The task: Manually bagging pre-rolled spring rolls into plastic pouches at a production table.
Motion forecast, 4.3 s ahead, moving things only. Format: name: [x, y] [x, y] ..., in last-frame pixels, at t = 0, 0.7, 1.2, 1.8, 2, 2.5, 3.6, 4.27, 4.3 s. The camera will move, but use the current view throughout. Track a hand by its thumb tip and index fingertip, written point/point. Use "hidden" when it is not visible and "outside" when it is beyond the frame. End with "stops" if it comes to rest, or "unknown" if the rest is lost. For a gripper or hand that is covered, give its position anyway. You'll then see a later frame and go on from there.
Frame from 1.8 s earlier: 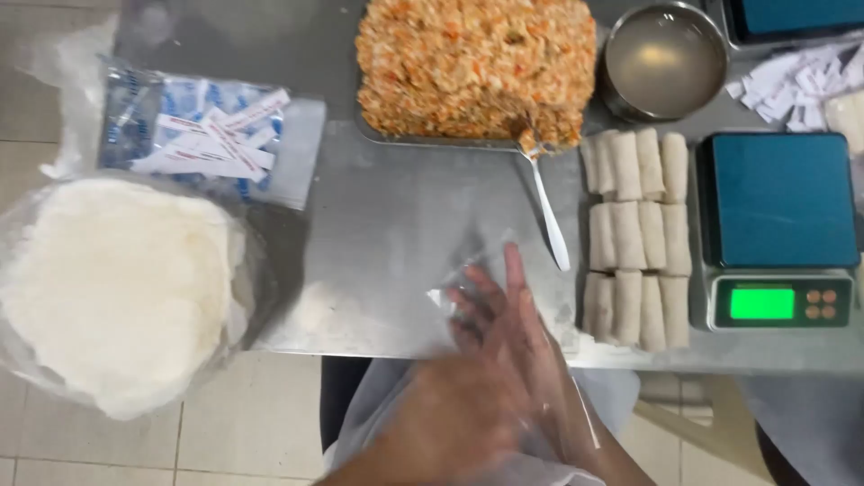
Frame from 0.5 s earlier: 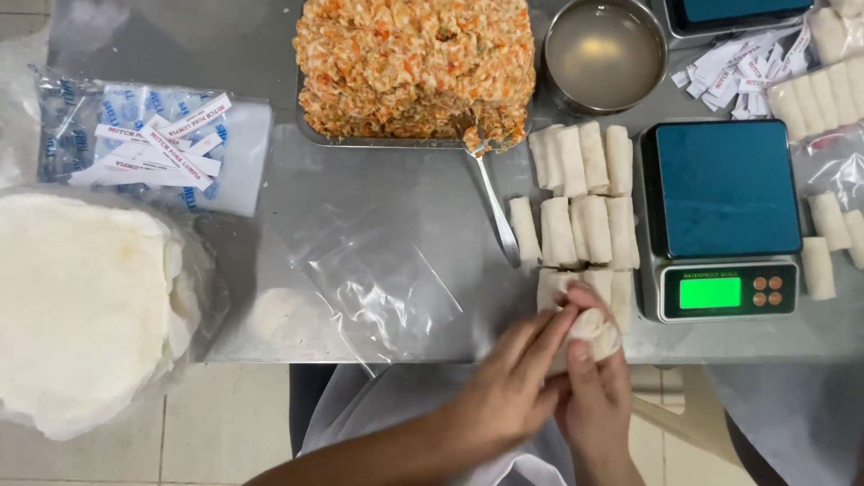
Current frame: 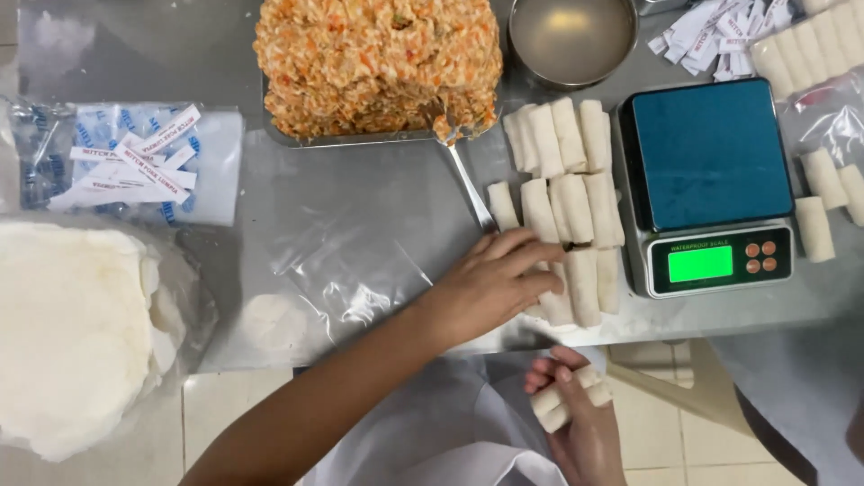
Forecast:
bunch of spring rolls: [570, 397] [588, 387] [586, 388] [603, 383] [604, 388] [607, 362] [542, 365] [406, 376] [395, 373]
left hand: [533, 299]/[556, 289] [524, 254]/[519, 164] [554, 298]/[618, 277] [576, 388]/[588, 355] [555, 303]/[586, 291] [569, 352]/[590, 318] [466, 329]/[496, 279] [385, 454]/[361, 328] [391, 448]/[371, 322]
right hand: [561, 372]/[555, 351] [581, 376]/[571, 351] [580, 380]/[565, 346] [596, 374]/[595, 339] [605, 374]/[599, 346] [593, 351]/[593, 328] [540, 353]/[543, 300] [397, 385]/[405, 292] [378, 391]/[381, 297]

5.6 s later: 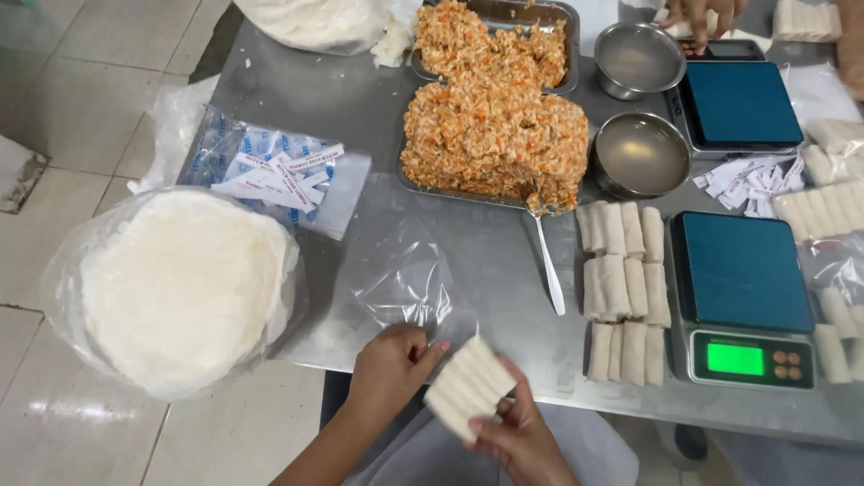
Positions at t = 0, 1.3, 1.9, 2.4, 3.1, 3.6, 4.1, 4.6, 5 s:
clear plastic pouch: [409, 286] [433, 299] [463, 310] [475, 315] [464, 322] [416, 316] stops
bunch of spring rolls: [470, 387] [493, 363] [504, 334] [480, 336] [454, 299] [404, 289] [396, 290] stops
bunch of spring rolls: [625, 352] [625, 352] [625, 352] [625, 352] [625, 352] [625, 352] [626, 348] [621, 353] [646, 367]
left hand: [441, 344]/[409, 366] [482, 345]/[487, 332] [534, 374]/[540, 365] [536, 405]/[545, 387] [513, 389]/[524, 365] [449, 375]/[459, 347] [580, 356]/[612, 353] [578, 341]/[588, 333] [620, 361]/[619, 343]
right hand: [471, 423]/[500, 358] [490, 387]/[516, 345] [507, 390]/[535, 336] [511, 380]/[520, 338] [477, 378]/[488, 334] [409, 366]/[401, 349] [647, 351]/[667, 326] [648, 362]/[673, 330] [675, 384]/[674, 356]

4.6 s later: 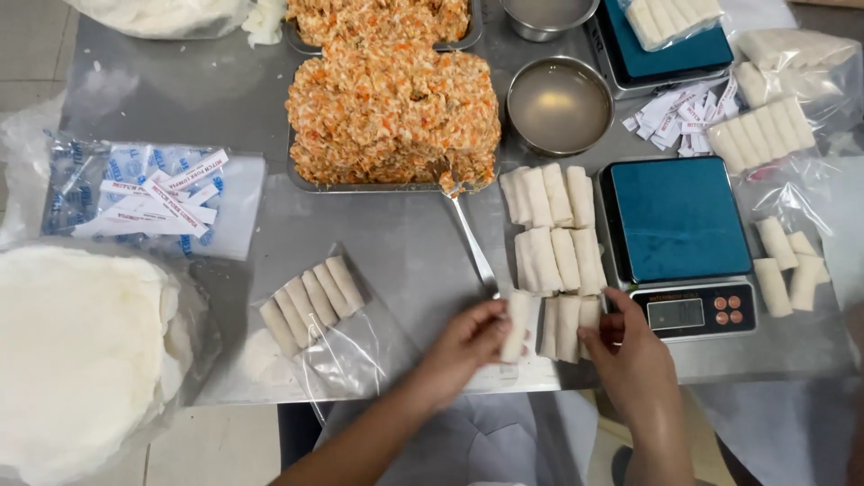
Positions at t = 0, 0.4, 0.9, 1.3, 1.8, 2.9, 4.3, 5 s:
bunch of spring rolls: [556, 328] [583, 339] [539, 343] [588, 408] [573, 433] [586, 394] [625, 426] [556, 411]
left hand: [511, 324]/[524, 311] [555, 338]/[556, 316] [522, 342]/[519, 308] [555, 429]/[574, 385] [547, 340]/[557, 336] [549, 383]/[564, 354] [589, 373]/[612, 353] [509, 399]/[531, 337]
right hand: [586, 332]/[610, 291] [615, 349]/[612, 320] [555, 344]/[540, 313] [556, 400]/[541, 350] [570, 406]/[556, 378] [570, 380]/[576, 355] [619, 412]/[620, 396] [540, 400]/[546, 351]

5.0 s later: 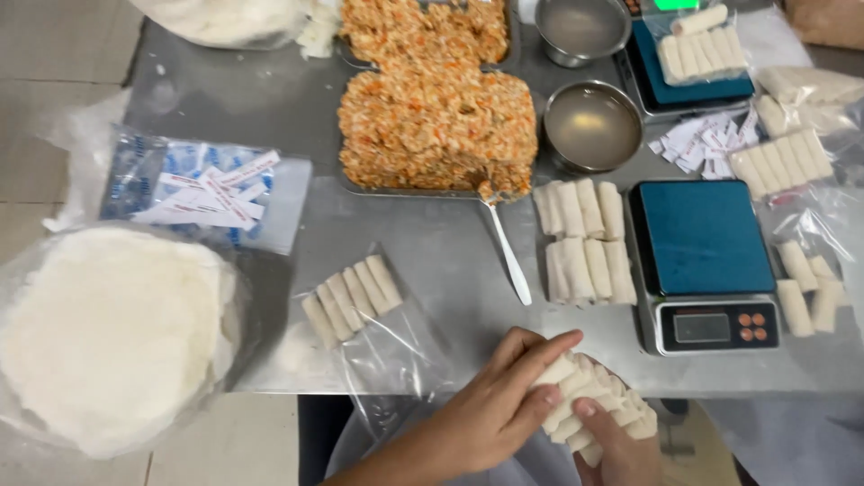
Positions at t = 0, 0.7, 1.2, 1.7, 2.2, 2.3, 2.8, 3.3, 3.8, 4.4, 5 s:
clear plastic pouch: [370, 331] [370, 331] [371, 322] [389, 330] [415, 351] [416, 348] [409, 305] [396, 286] [406, 291] [372, 311] [193, 84]
bunch of spring rolls: [351, 300] [351, 300] [351, 300] [348, 296] [374, 316] [378, 314] [396, 269] [384, 256] [401, 261] [374, 276] [200, 66]
bunch of spring rolls: [594, 402] [427, 305] [484, 425] [452, 400] [472, 391] [461, 387] [414, 326] [400, 304] [403, 317] [360, 336] [177, 97]
left hand: [553, 386]/[572, 331] [364, 360]/[360, 270] [374, 418]/[381, 380] [389, 418]/[396, 395] [354, 321]/[349, 292] [360, 325]/[353, 294] [376, 280]/[365, 241] [424, 329]/[426, 308] [373, 375]/[370, 334] [354, 388]/[363, 388] [171, 96]/[168, 104]
right hand: [572, 397]/[576, 353] [412, 357]/[495, 300] [494, 468]/[497, 382] [441, 440]/[473, 367] [474, 407]/[489, 362] [476, 394]/[494, 347] [447, 378]/[462, 332] [455, 353]/[455, 353] [399, 362]/[394, 310] [430, 363]/[426, 330] [464, 349]/[442, 344]

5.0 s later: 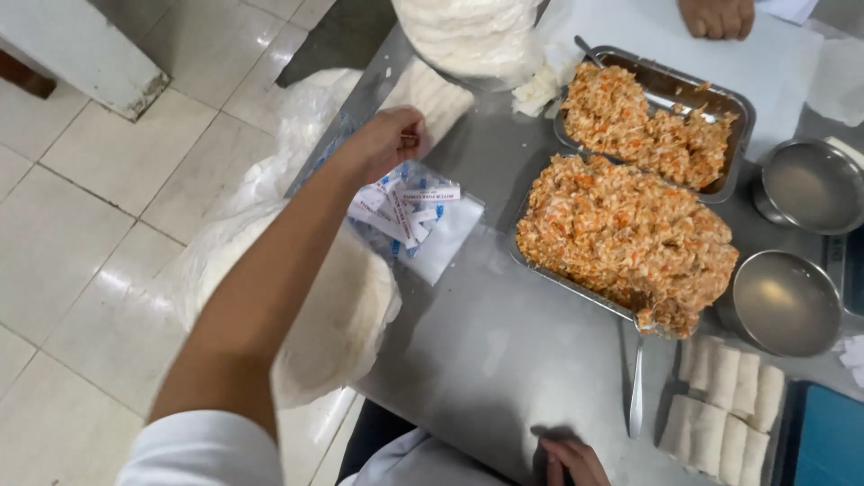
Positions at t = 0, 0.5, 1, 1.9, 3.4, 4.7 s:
clear plastic pouch: hidden [437, 236] [521, 378] [557, 417] [496, 348] [496, 348]
bunch of spring rolls: hidden hidden hidden hidden [712, 474] outside
left hand: [415, 126]/[413, 135] [427, 247]/[419, 242] [536, 439]/[527, 432] [584, 437]/[578, 437] [656, 388]/[664, 371] outside
right hand: [558, 453]/[539, 438] [550, 447]/[540, 434] [548, 435]/[538, 421] outside/[595, 460] [736, 482]/[733, 447] outside/[693, 475]

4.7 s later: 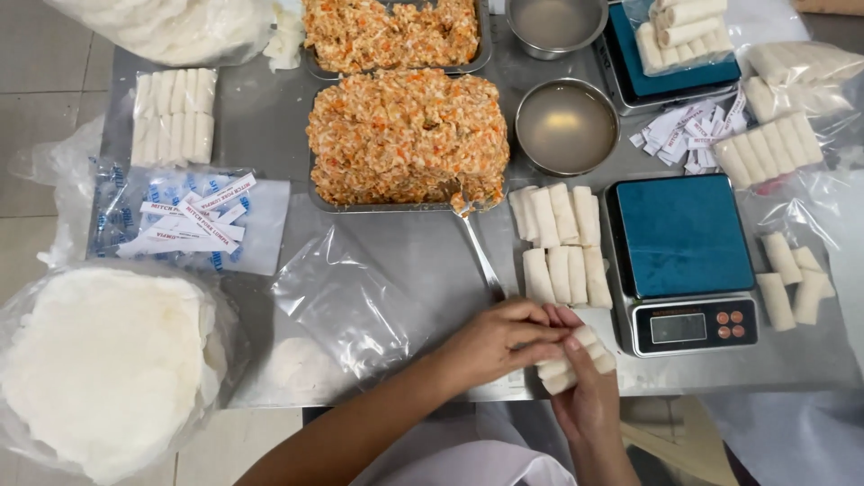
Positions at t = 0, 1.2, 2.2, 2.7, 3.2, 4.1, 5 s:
bunch of spring rolls: [574, 359] [580, 365] [597, 368] [559, 360] [490, 389] [468, 294] [427, 363]
left hand: [555, 351]/[565, 325] [538, 290]/[556, 284] [523, 290]/[535, 288] [485, 282]/[510, 267] [412, 389]/[435, 320] [428, 397]/[387, 323] [367, 381]/[370, 376]
right hand: [568, 341]/[562, 311] [579, 348]/[573, 322] [597, 351]/[587, 331] [557, 343]/[540, 319] [488, 387]/[499, 335] [455, 343]/[514, 289] [428, 394]/[455, 333]

